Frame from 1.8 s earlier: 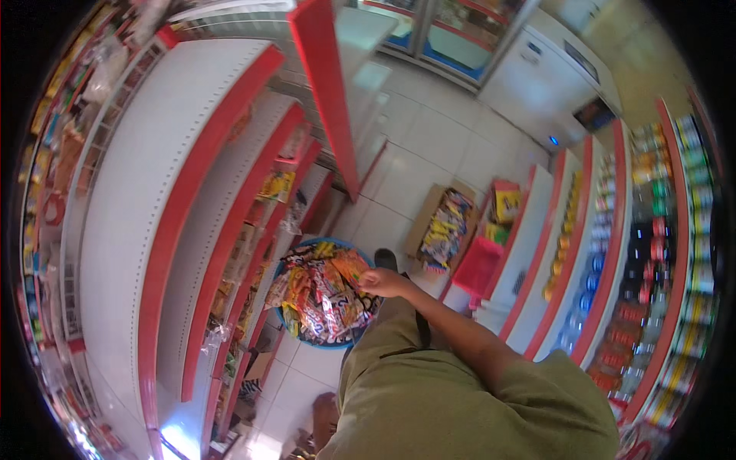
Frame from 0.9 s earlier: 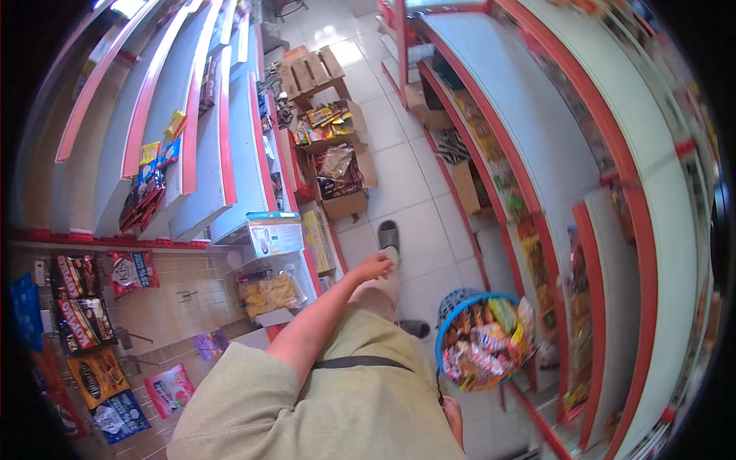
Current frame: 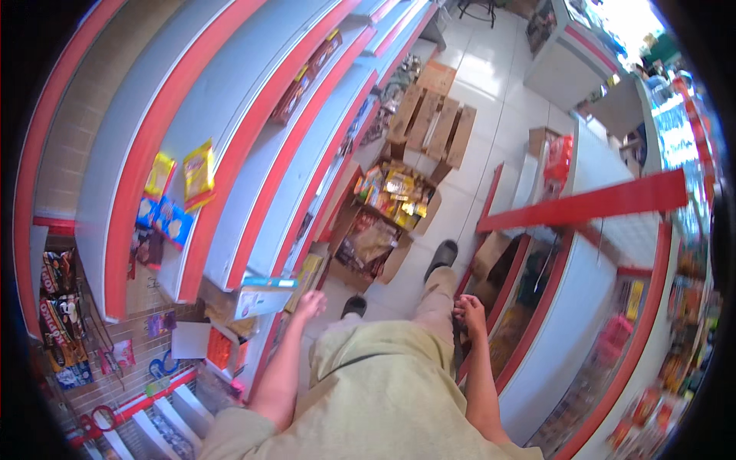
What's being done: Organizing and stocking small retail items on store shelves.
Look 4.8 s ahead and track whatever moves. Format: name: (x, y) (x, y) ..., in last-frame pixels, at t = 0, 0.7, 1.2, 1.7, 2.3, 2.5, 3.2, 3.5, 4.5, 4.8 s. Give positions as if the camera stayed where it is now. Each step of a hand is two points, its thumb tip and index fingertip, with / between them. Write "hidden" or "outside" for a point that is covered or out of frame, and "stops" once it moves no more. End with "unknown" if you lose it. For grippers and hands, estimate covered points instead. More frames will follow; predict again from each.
wooden slatted stool: (434, 124) (434, 124) (434, 124) (434, 124) (435, 124) (429, 129) (467, 109) (460, 105) (345, 380) (320, 429)
green checkered cloth: (408, 69) (408, 69) (408, 69) (397, 82) (455, 74) (483, 121) hidden hidden hidden hidden
left hand: (322, 293)/(323, 296) (423, 238)/(421, 240) (444, 103)/(432, 91) (438, 112)/(426, 100) (440, 118)/(425, 102) (428, 128)/(409, 113) (471, 109)/(445, 96) (478, 105)/(440, 103) (346, 381)/(332, 405) (325, 434)/(325, 453)
right hand: (464, 296)/(462, 295) (491, 181)/(487, 184) (453, 96)/(452, 99) (403, 96)/(400, 97) (477, 108)/(477, 108) (480, 160)/(476, 164) (525, 103)/(515, 108) (504, 73)/(496, 83) (301, 284)/(308, 284) (271, 353)/(279, 350)

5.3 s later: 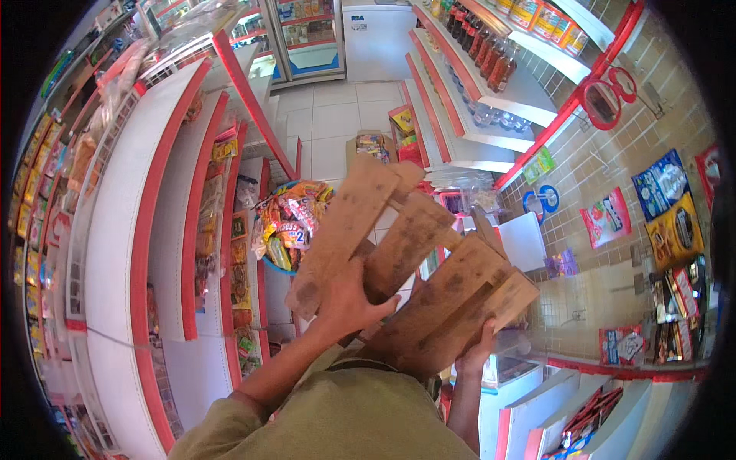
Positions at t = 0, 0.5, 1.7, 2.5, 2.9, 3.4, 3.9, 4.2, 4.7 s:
wooden slatted stool: (408, 274) (372, 158) (345, 70) (337, 67) (350, 75) (347, 84) (342, 79) (343, 78) (351, 71)
left hand: (399, 303)/(370, 261) (351, 171)/(327, 156) (337, 62)/(319, 60) (331, 52)/(322, 47) (344, 60)/(331, 54) (345, 64)/(331, 62) (337, 60)/(329, 58) (338, 60)/(333, 57) (351, 52)/(350, 49)
right hand: (492, 324)/(483, 310) (453, 173)/(458, 173) (382, 57)/(386, 65) (368, 56)/(370, 68) (387, 61)/(390, 72) (386, 69)/(387, 80) (374, 65)/(377, 80) (372, 65)/(372, 77) (375, 63)/(375, 74)

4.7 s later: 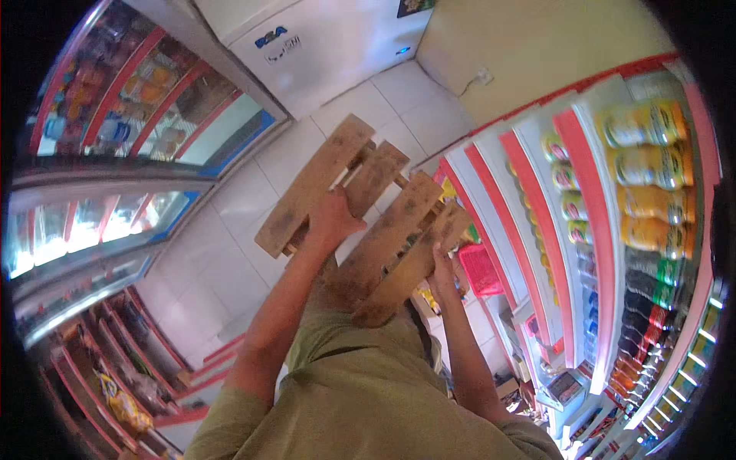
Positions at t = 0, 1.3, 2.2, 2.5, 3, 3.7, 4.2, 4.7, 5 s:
wooden slatted stool: (366, 221) (333, 239) (327, 232) (328, 218) (341, 195) stops
green checkered cloth: hidden hidden (390, 204) (370, 202) (387, 196) (296, 181) (330, 183) (362, 206) (420, 240)
left hand: (361, 218)/(341, 191) (335, 215)/(329, 201) (356, 180)/(351, 178) (352, 179)/(351, 175) (361, 183)/(372, 168) (313, 152)/(315, 148) (329, 167)/(333, 170) (360, 210)/(369, 206) (397, 262)/(418, 249)
right hand: (440, 242)/(433, 236) (390, 255)/(381, 256) (373, 206)/(381, 208) (371, 202)/(381, 204) (378, 191)/(381, 191) (413, 258)/(419, 262) (411, 257)/(418, 260) (419, 265)/(430, 268) (394, 252)/(404, 246)

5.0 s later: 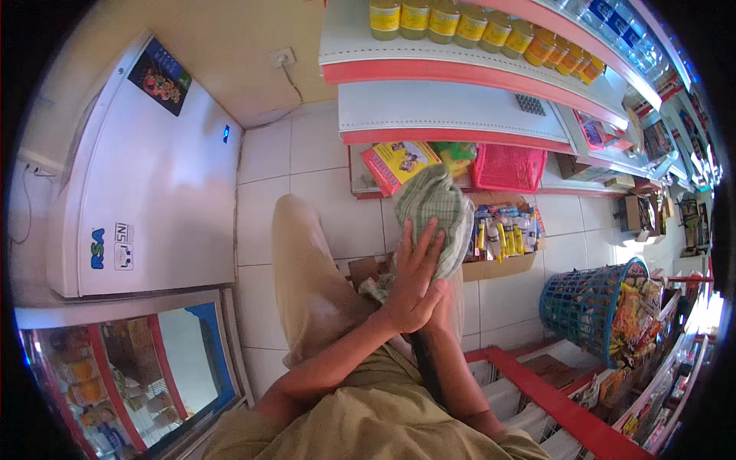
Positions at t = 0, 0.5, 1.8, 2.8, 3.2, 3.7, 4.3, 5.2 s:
green checkered cloth: (432, 224) (382, 249) (372, 356) stops
small blue box: (460, 247) (436, 273) (435, 215) (415, 102) (416, 99) (464, 100) stops
left hand: (446, 280)/(444, 234) (343, 217)/(375, 214) (351, 397)/(356, 354) (401, 178)/(398, 175) (408, 184)/(404, 183) (427, 207)/(423, 195) (454, 252)/(457, 239) (436, 241)/(444, 237)
right hand: (429, 273)/(429, 254) (449, 280)/(441, 265) (445, 223)/(446, 202) (415, 115)/(417, 99) (417, 112)/(415, 97) (470, 112)/(470, 99) (462, 115)/(467, 99) (471, 250)/(481, 250)

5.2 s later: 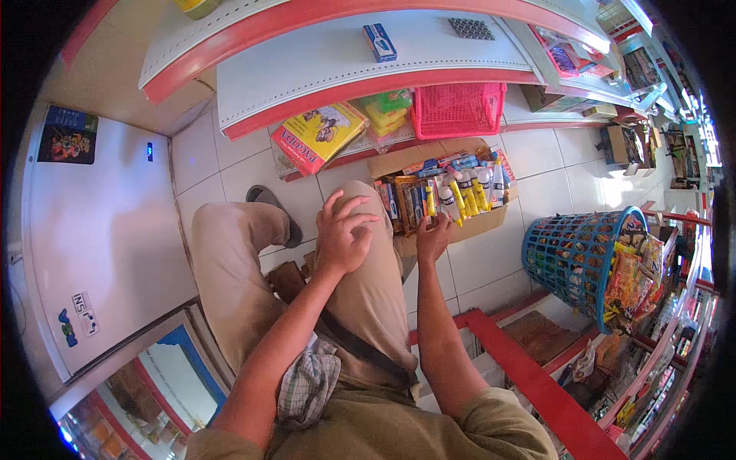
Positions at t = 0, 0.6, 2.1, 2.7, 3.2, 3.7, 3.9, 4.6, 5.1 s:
green checkered cloth: (308, 382) (308, 382) (308, 382) (308, 382) (308, 382) (281, 321) (227, 334) (250, 347) (302, 347)
yellow glue stick: (430, 200) (446, 180) (364, 196) (310, 223) (245, 280) (246, 266) (250, 266) (273, 354) (243, 329)
gray plastic holder tray with round slots: (470, 29) (470, 29) hidden (368, 66) (275, 87) stops
left hand: (362, 230)/(372, 221) (359, 228)/(368, 219) (355, 212)/(355, 195) (303, 250)/(310, 227) (241, 311)/(239, 288) (238, 305)/(234, 290) (248, 315)/(247, 300) (264, 350)/(268, 340) (239, 352)/(243, 332)
right hand: (424, 216)/(436, 214) (444, 197)/(437, 198) (448, 32)/(458, 21) (374, 85)/(366, 73) (276, 165)/(273, 130) (307, 315)/(306, 279) (248, 311)/(246, 275) (249, 335)/(243, 308) (307, 374)/(302, 337)

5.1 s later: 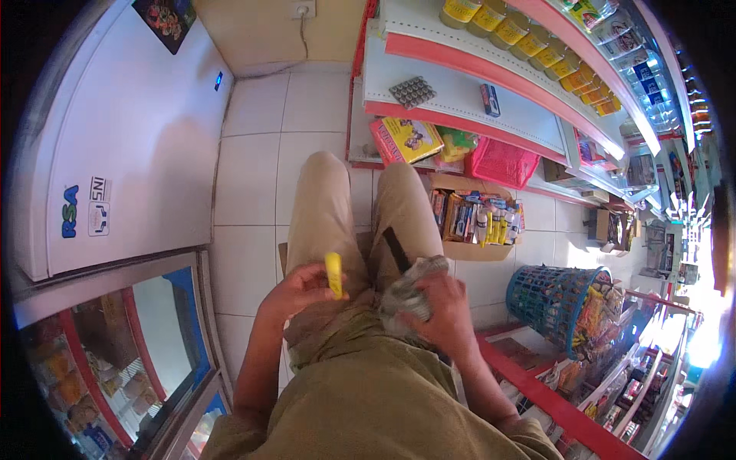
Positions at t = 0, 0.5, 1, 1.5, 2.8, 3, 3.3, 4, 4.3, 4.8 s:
green checkered cloth: (412, 293) (417, 337) stops
yellow glue stick: (333, 275) (369, 183) (345, 176) (347, 166) (373, 168) (371, 167) (374, 170) (374, 169) (375, 163) (371, 63)
gray plastic holder tray with round slots: (412, 92) (408, 93) (389, 111) (382, 178) (387, 180) (386, 179) (390, 179) (392, 178) (392, 170) (380, 66)
left hand: (332, 294)/(342, 276) (367, 200)/(359, 167) (348, 188)/(354, 167) (354, 178)/(359, 162) (372, 186)/(371, 172) (370, 187)/(368, 174) (373, 188)/(372, 177) (371, 186)/(371, 174) (373, 179)/(368, 167) (376, 77)/(370, 69)
right hand: (408, 319)/(423, 281) (408, 118)/(421, 98) (401, 118)/(408, 115) (384, 182)/(383, 172) (388, 183)/(385, 178) (389, 182)/(388, 174) (392, 181)/(392, 174) (391, 180)/(389, 175) (396, 174)/(392, 169) (373, 184)/(368, 180)

